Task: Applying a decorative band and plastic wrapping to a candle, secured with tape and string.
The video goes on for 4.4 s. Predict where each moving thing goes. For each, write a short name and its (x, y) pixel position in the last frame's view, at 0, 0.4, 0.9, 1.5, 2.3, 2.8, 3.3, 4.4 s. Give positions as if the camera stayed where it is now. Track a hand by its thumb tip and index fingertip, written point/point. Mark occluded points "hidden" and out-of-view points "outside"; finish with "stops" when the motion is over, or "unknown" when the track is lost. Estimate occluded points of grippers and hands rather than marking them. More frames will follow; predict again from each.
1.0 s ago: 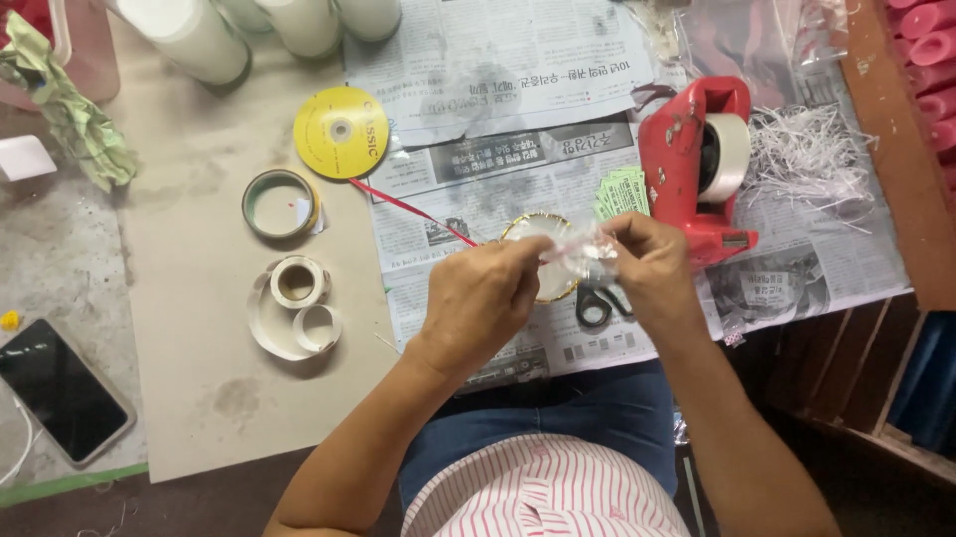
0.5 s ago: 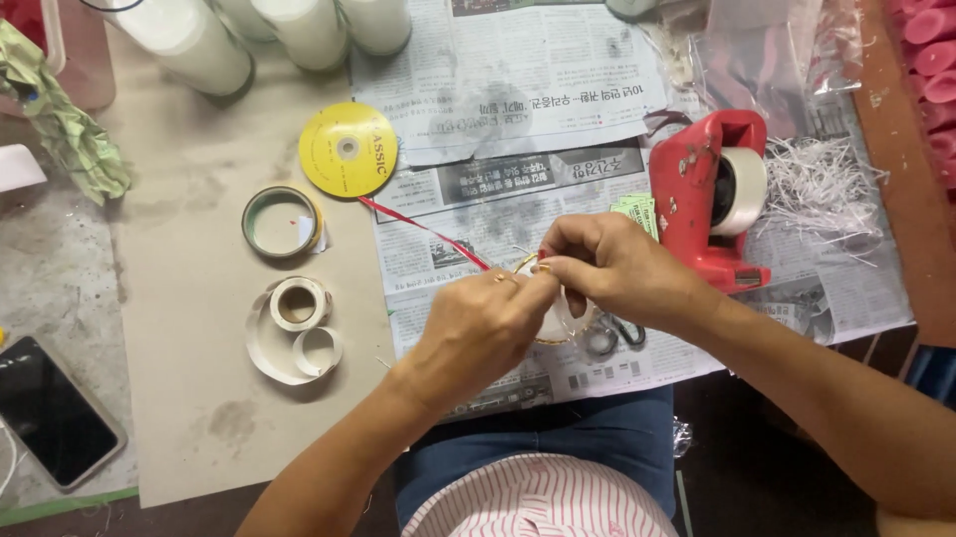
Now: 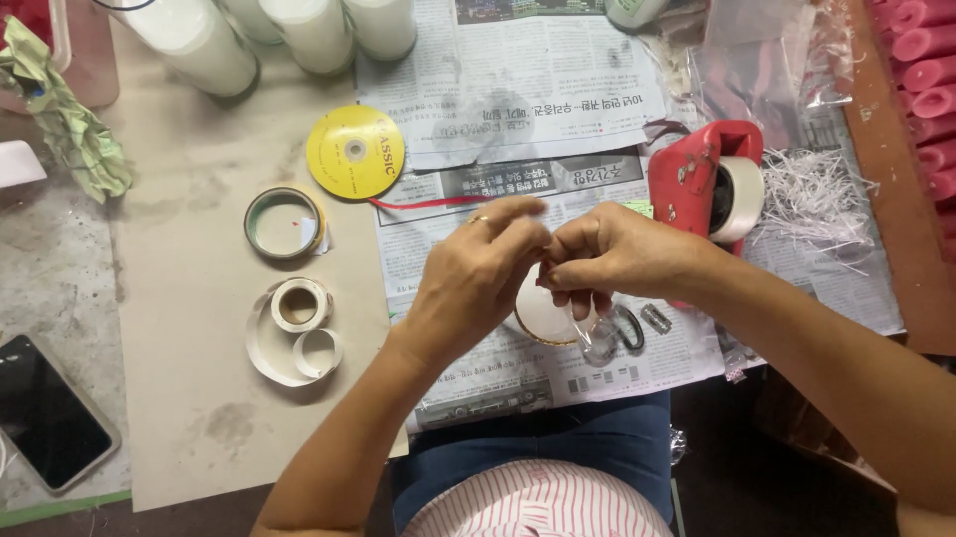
red ribbon: (448, 201) (441, 233) (440, 236) (441, 235) (459, 222) (466, 223) (419, 264) (411, 280)
black-handled scissors: (609, 328) (609, 328) (609, 328) (609, 328) (609, 328) (609, 328) (602, 337) (575, 408)
left hand: (542, 247)/(541, 250) (550, 292)/(543, 298) (540, 296)/(537, 279) (543, 278)/(546, 272) (543, 291)/(543, 305) (544, 310)/(540, 327) (555, 344)/(582, 263) (520, 292)/(501, 299)
right hand: (552, 286)/(544, 290) (556, 286)/(551, 284) (551, 279)/(551, 274) (553, 285)/(558, 277) (552, 239)/(543, 237) (557, 228)/(550, 229) (607, 307)/(607, 285) (603, 468)/(549, 405)

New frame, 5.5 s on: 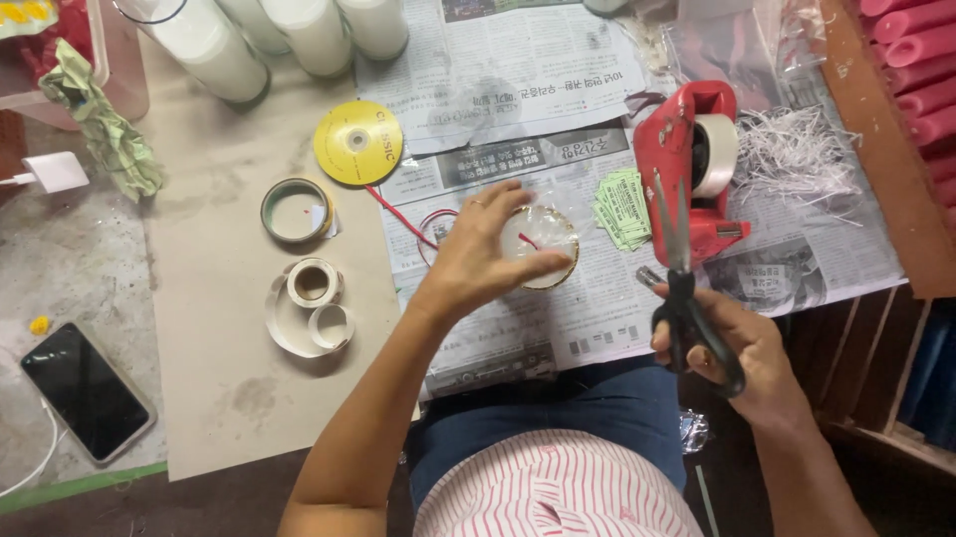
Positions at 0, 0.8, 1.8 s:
black-handled scissors: (681, 291) (604, 262) (606, 260)
clear plastic wrapping: (547, 231) (569, 235) (549, 360)
left hand: (562, 259)/(537, 195) (553, 220)/(547, 214) (538, 347)/(537, 356)
right hand: (685, 353)/(656, 294) (628, 319)/(604, 243) (619, 292)/(612, 263)

